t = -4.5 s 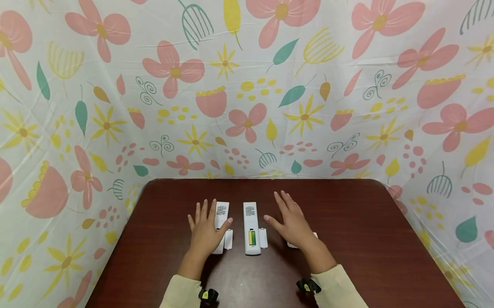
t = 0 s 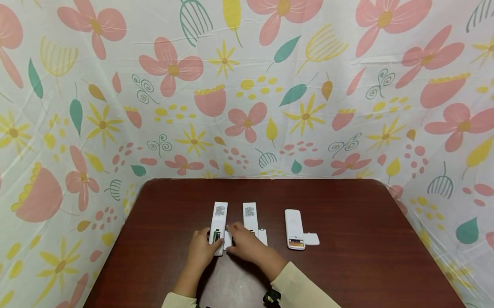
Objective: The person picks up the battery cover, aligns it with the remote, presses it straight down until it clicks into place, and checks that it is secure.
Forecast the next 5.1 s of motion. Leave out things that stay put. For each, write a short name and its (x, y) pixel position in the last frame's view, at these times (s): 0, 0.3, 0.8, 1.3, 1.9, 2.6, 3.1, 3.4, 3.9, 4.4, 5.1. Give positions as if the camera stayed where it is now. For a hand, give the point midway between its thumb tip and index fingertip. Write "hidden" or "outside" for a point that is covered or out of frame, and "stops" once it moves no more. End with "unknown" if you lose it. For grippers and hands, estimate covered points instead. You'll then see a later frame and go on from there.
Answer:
long white remote control: (218, 226) (218, 226) (219, 226) (219, 225) (217, 224) (217, 223) (219, 219) (220, 219) (223, 217) (225, 217) (230, 218)
white battery cover: (228, 240) (227, 240) (227, 240) (228, 240) (227, 240) (226, 239) (228, 235) (230, 232) (234, 231) (238, 232) (243, 230)
left hand: (225, 236) (225, 236) (226, 235) (224, 233) (223, 231) (222, 230) (223, 227) (224, 225) (229, 225) (232, 227) (236, 227)
right hand: (235, 237) (234, 238) (234, 239) (234, 239) (234, 239) (232, 240) (235, 233) (237, 231) (241, 228) (246, 227) (250, 224)

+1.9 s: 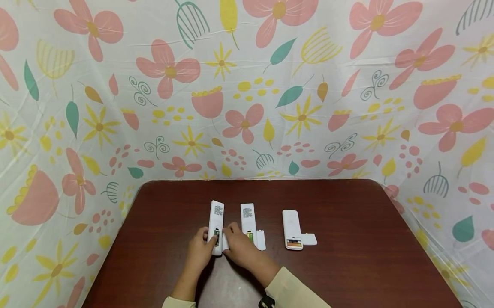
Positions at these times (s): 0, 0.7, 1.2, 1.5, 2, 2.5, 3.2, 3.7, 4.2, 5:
long white remote control: (215, 225) (215, 224) (216, 220) (218, 220) (220, 218) (223, 219) (227, 219) (235, 221) (238, 220) (239, 219)
white battery cover: (225, 241) (224, 241) (226, 236) (228, 233) (232, 232) (236, 233) (241, 231) stops
left hand: (221, 233) (220, 231) (221, 228) (222, 227) (226, 226) (230, 228) (234, 228) (241, 231) stops
right hand: (232, 240) (230, 241) (233, 234) (235, 232) (239, 229) (244, 228) (248, 225) stops

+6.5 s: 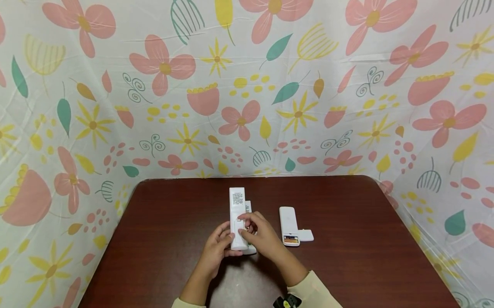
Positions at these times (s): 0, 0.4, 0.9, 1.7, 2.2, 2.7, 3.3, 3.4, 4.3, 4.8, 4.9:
right hand: (246, 225) (251, 219) (251, 213) (248, 218) stops

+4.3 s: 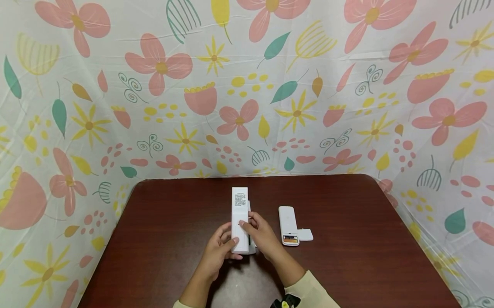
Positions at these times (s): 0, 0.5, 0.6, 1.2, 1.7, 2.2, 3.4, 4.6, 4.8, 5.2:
long white remote control: (240, 218) (234, 216) (232, 216) (227, 217) (224, 217) (222, 219) (216, 225) (214, 228) stops
white battery cover: (240, 234) (235, 231) (234, 231) (228, 232) (225, 232) (222, 233) (216, 237) (213, 241) stops
left hand: (244, 230) (239, 228) (237, 228) (231, 228) (228, 228) (226, 229) (219, 233) (217, 237) stops
right hand: (248, 218) (249, 217) (248, 218) (242, 224) (239, 228) (236, 229) (229, 238) (225, 243) stops

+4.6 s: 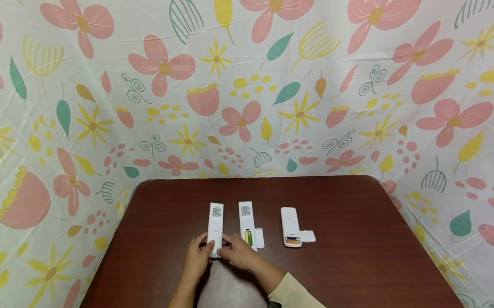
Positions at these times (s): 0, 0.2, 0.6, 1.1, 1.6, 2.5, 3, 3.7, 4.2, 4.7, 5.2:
left hand: (219, 237) (218, 238) (216, 238) (216, 239) (216, 238) (224, 239) (229, 238) (237, 238) (239, 239) (242, 240) (246, 242)
right hand: (227, 244) (227, 244) (226, 245) (226, 244) (227, 240) (237, 235) (244, 233) (254, 233) (260, 234) stops

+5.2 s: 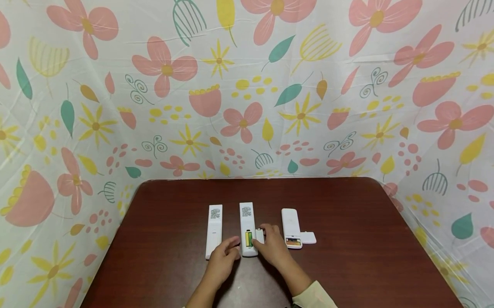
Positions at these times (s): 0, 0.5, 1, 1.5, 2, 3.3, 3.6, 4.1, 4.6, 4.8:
white battery cover: (260, 236) (260, 237) (259, 237) (259, 236) (259, 236) (260, 232) (261, 229) (260, 225) (253, 231) (252, 232)
left hand: (246, 243) (248, 241) (249, 241) (251, 240) (253, 241) (251, 236) stops
right hand: (265, 234) (264, 235) (263, 236) (263, 236) (264, 235) (268, 227) (269, 224) (268, 218) (261, 222) (260, 224)

